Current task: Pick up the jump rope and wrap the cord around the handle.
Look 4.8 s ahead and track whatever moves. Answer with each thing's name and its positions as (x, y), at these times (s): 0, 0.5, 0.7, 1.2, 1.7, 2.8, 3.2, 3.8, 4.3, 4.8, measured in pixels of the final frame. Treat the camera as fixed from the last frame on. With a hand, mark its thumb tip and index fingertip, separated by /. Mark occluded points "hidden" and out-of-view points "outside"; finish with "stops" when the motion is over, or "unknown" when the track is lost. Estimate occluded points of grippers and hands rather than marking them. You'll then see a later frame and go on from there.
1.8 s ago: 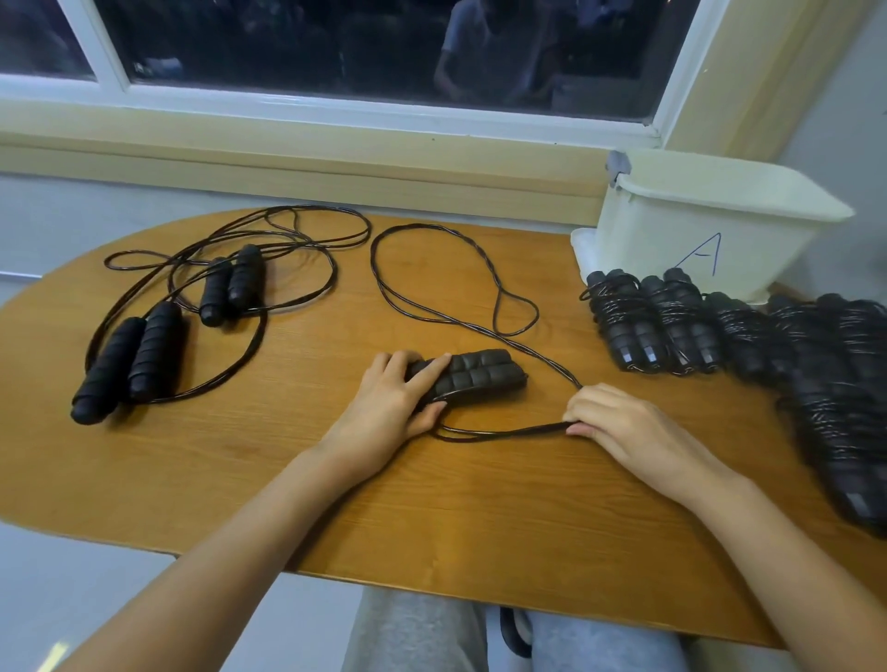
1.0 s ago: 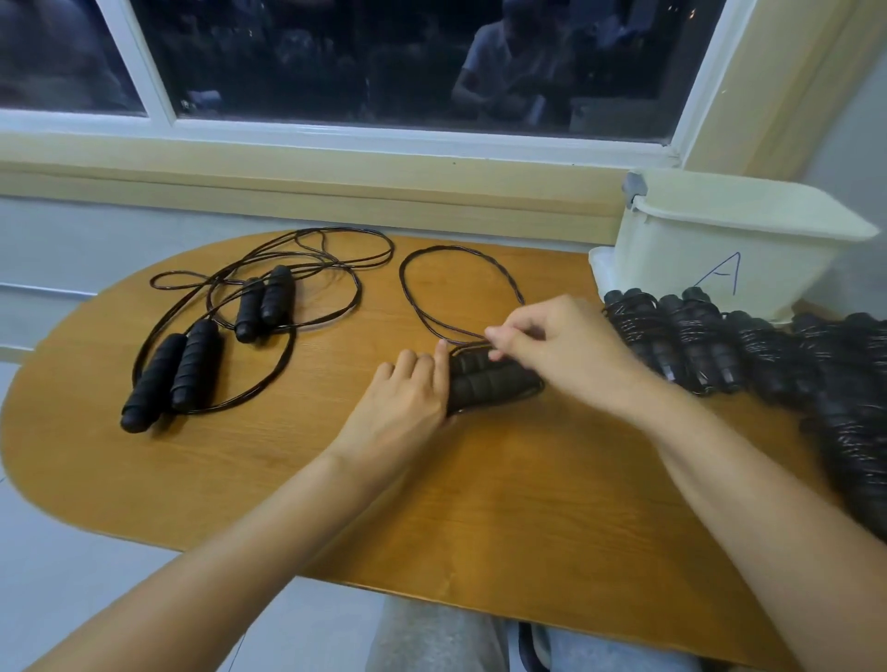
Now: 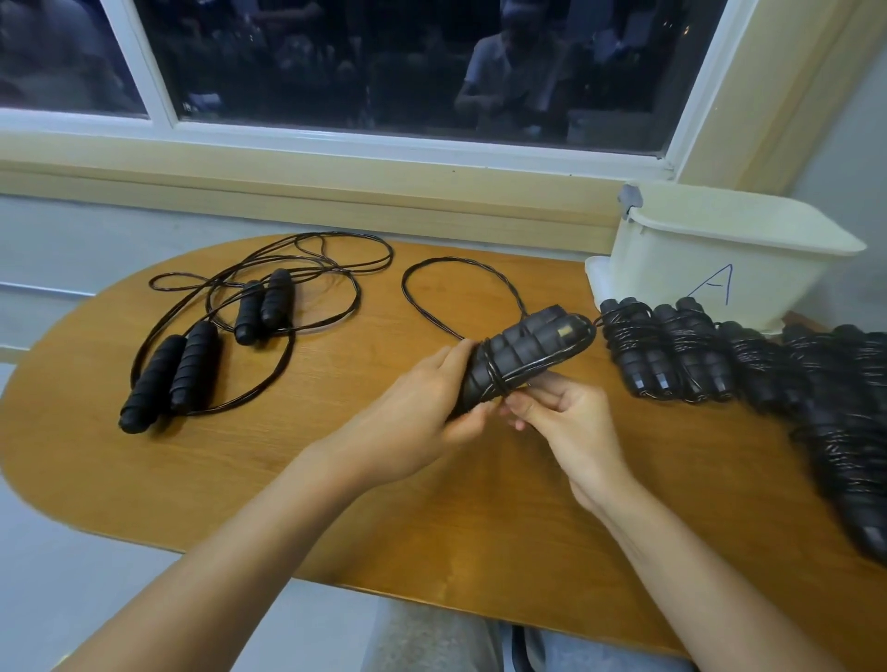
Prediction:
black jump rope with foam handles: (513, 358) (495, 357) (467, 339) (507, 415) (447, 354) (464, 345) (430, 338) (464, 359) (477, 338) (504, 366)
left hand: (502, 400)/(494, 341) (497, 395)/(467, 333) (468, 379)/(439, 318) (493, 450)/(481, 368) (456, 396)/(398, 364) (472, 373)/(442, 303) (436, 367)/(410, 305) (475, 395)/(434, 335) (497, 373)/(444, 294) (520, 396)/(489, 357)
right hand: (501, 393)/(497, 374) (504, 430)/(496, 428) (534, 426)/(533, 443) (509, 314)/(531, 343) (472, 406)/(472, 421) (530, 441)/(532, 450) (557, 386)/(577, 424) (493, 339)/(500, 372) (496, 396)/(480, 405) (500, 383)/(560, 300)

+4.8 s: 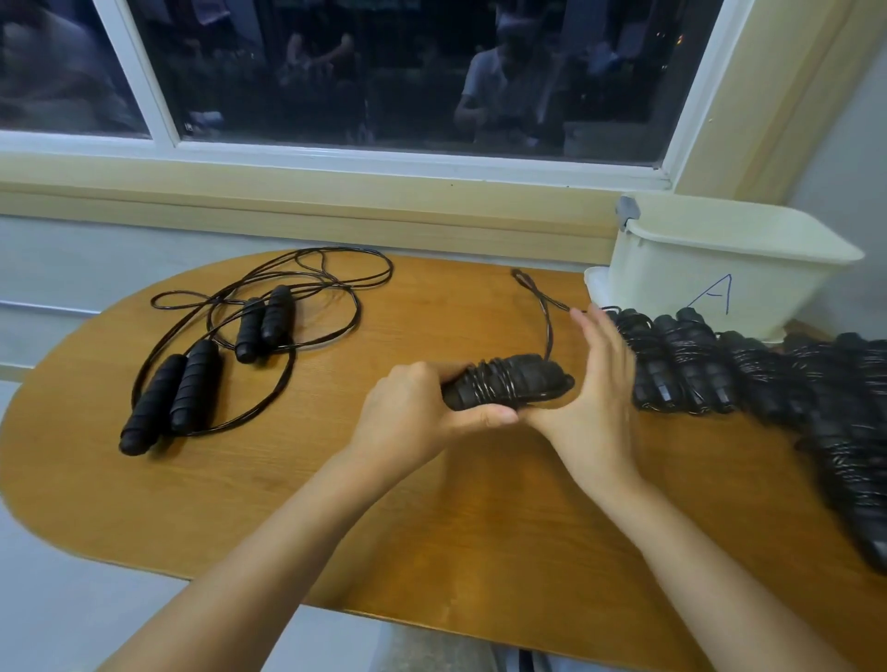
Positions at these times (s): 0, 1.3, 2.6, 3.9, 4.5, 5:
black jump rope with foam handles: (504, 382) (545, 347) (558, 349) (542, 367) (553, 366) (561, 366)
left hand: (521, 414)/(490, 373) (520, 358)/(527, 358) (541, 364)/(522, 339) (542, 364)/(512, 345) (543, 367)/(523, 345) (545, 373)/(534, 342)
right hand: (501, 399)/(560, 315) (561, 360)/(551, 347) (546, 374)/(572, 325) (572, 375)/(565, 334) (523, 396)/(573, 328) (529, 393)/(580, 332)

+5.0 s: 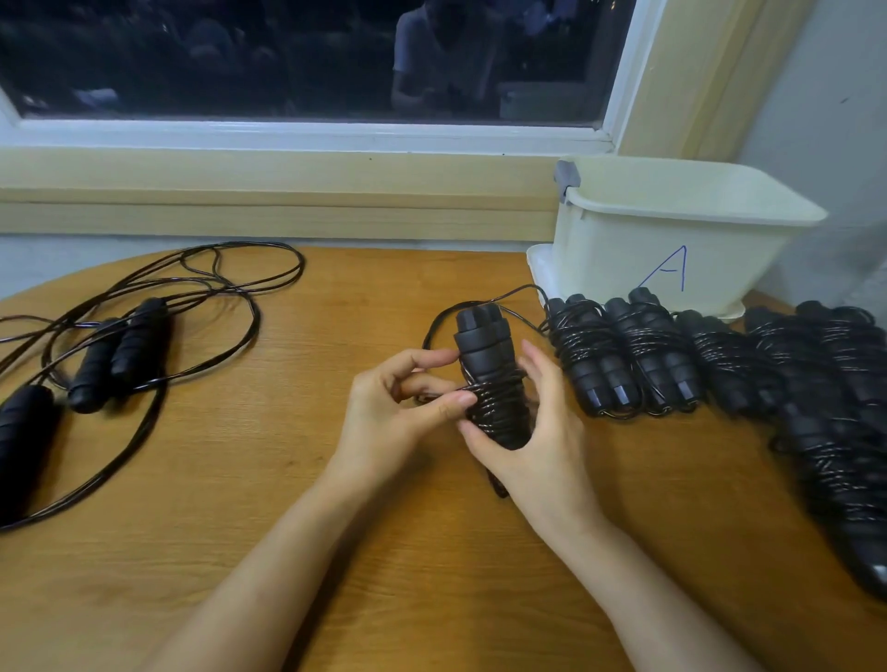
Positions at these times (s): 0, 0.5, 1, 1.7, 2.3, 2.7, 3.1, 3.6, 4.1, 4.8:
black jump rope with foam handles: (493, 384) (498, 377) (475, 377) (482, 389) (486, 387) (489, 387) (479, 373) (487, 376) (498, 375) (481, 389)
left hand: (472, 398)/(458, 355) (470, 393)/(460, 350) (468, 391)/(469, 356) (468, 389)/(469, 371) (464, 398)/(455, 378) (463, 397)/(459, 370) (461, 384)/(448, 367) (481, 405)/(465, 385) (479, 393)/(487, 373) (467, 380)/(467, 345)
right hand: (455, 424)/(516, 336) (465, 415)/(512, 340) (460, 417)/(485, 343) (487, 401)/(511, 344) (501, 388)/(512, 339) (512, 383)/(529, 345) (468, 410)/(520, 327) (453, 426)/(514, 341) (475, 413)/(520, 342) (465, 420)/(492, 355)

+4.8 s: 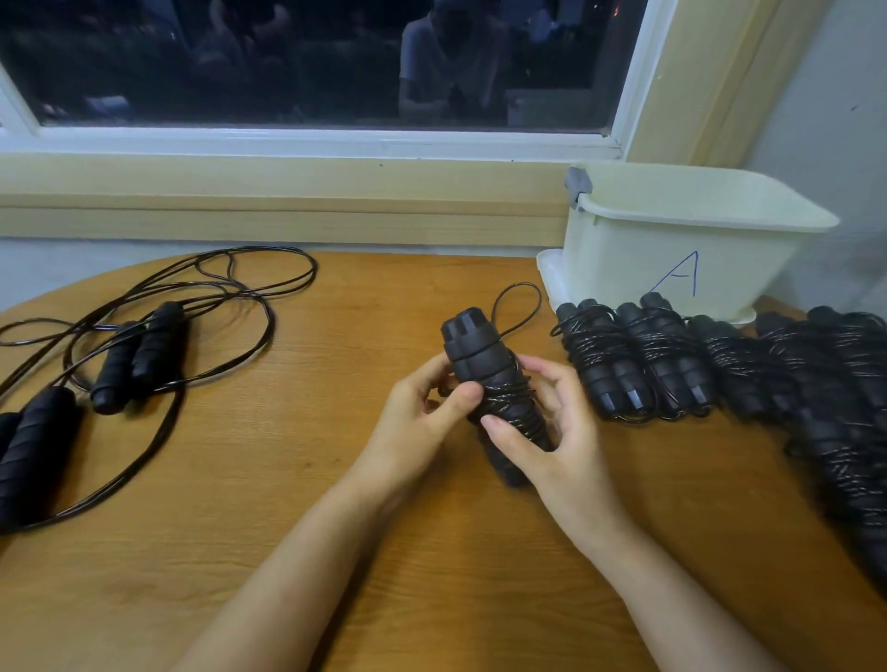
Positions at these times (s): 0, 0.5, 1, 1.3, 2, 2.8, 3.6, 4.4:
left hand: (485, 384)/(484, 349) (478, 383)/(469, 364) (463, 374)/(460, 368) (457, 369)/(455, 361) (475, 376)/(460, 363) (481, 392)/(468, 361) (475, 391)/(472, 361) (462, 378)/(458, 360)
right hand: (485, 423)/(510, 359) (488, 416)/(508, 347) (508, 403)/(513, 348) (518, 395)/(515, 346) (501, 400)/(525, 344) (476, 421)/(517, 345) (464, 430)/(504, 347) (489, 425)/(507, 350)

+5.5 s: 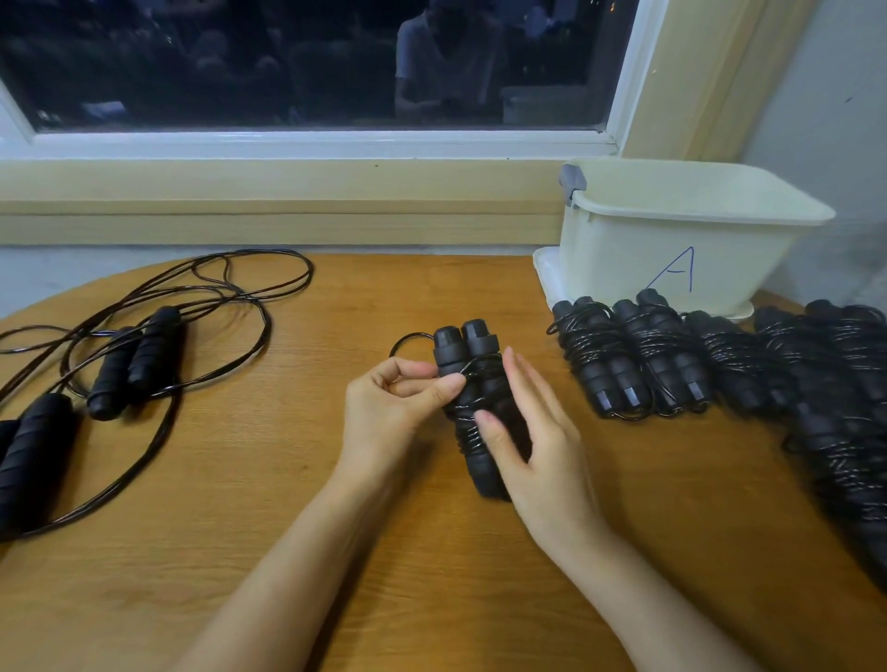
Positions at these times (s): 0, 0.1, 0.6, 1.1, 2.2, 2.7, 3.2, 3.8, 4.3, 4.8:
black jump rope with foam handles: (485, 405) (485, 397) (508, 393) (504, 392) (500, 410) (492, 391) (506, 380) (491, 396) (497, 388) (500, 388)
left hand: (465, 382)/(441, 371) (475, 387)/(443, 379) (493, 408)/(476, 390) (481, 394)/(461, 345) (470, 383)/(474, 371) (478, 376)/(465, 361) (488, 386)/(489, 369) (457, 373)/(460, 337) (489, 381)/(464, 326) (461, 366)/(458, 336)
right hand: (482, 407)/(504, 342) (450, 429)/(507, 347) (473, 421)/(527, 347) (464, 426)/(510, 347) (496, 408)/(494, 355) (493, 394)/(511, 334) (482, 407)/(535, 330) (473, 423)/(491, 344) (477, 414)/(508, 342) (479, 408)/(508, 341)

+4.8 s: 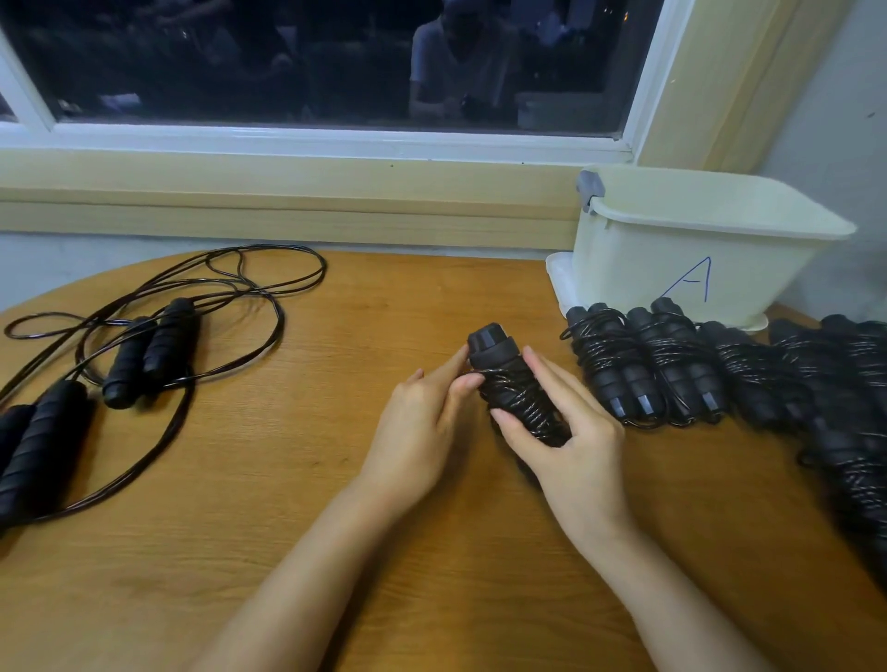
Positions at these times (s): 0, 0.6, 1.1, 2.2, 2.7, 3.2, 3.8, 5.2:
black jump rope with foam handles: (517, 391) (510, 410) (501, 408) (526, 398) (484, 422) (509, 396) (531, 389) (772, 468)
left hand: (479, 368)/(475, 338) (466, 364)/(482, 362) (479, 368)/(472, 357) (488, 373)/(448, 406) (439, 341)/(418, 384) (461, 357)/(472, 401) (462, 361)/(460, 410) (535, 439)/(527, 421)
right hand: (495, 411)/(527, 344) (512, 403)/(523, 344) (525, 395)/(517, 339) (496, 427)/(523, 352) (492, 448)/(464, 388) (499, 427)/(509, 346) (520, 425)/(532, 337) (717, 511)/(773, 438)

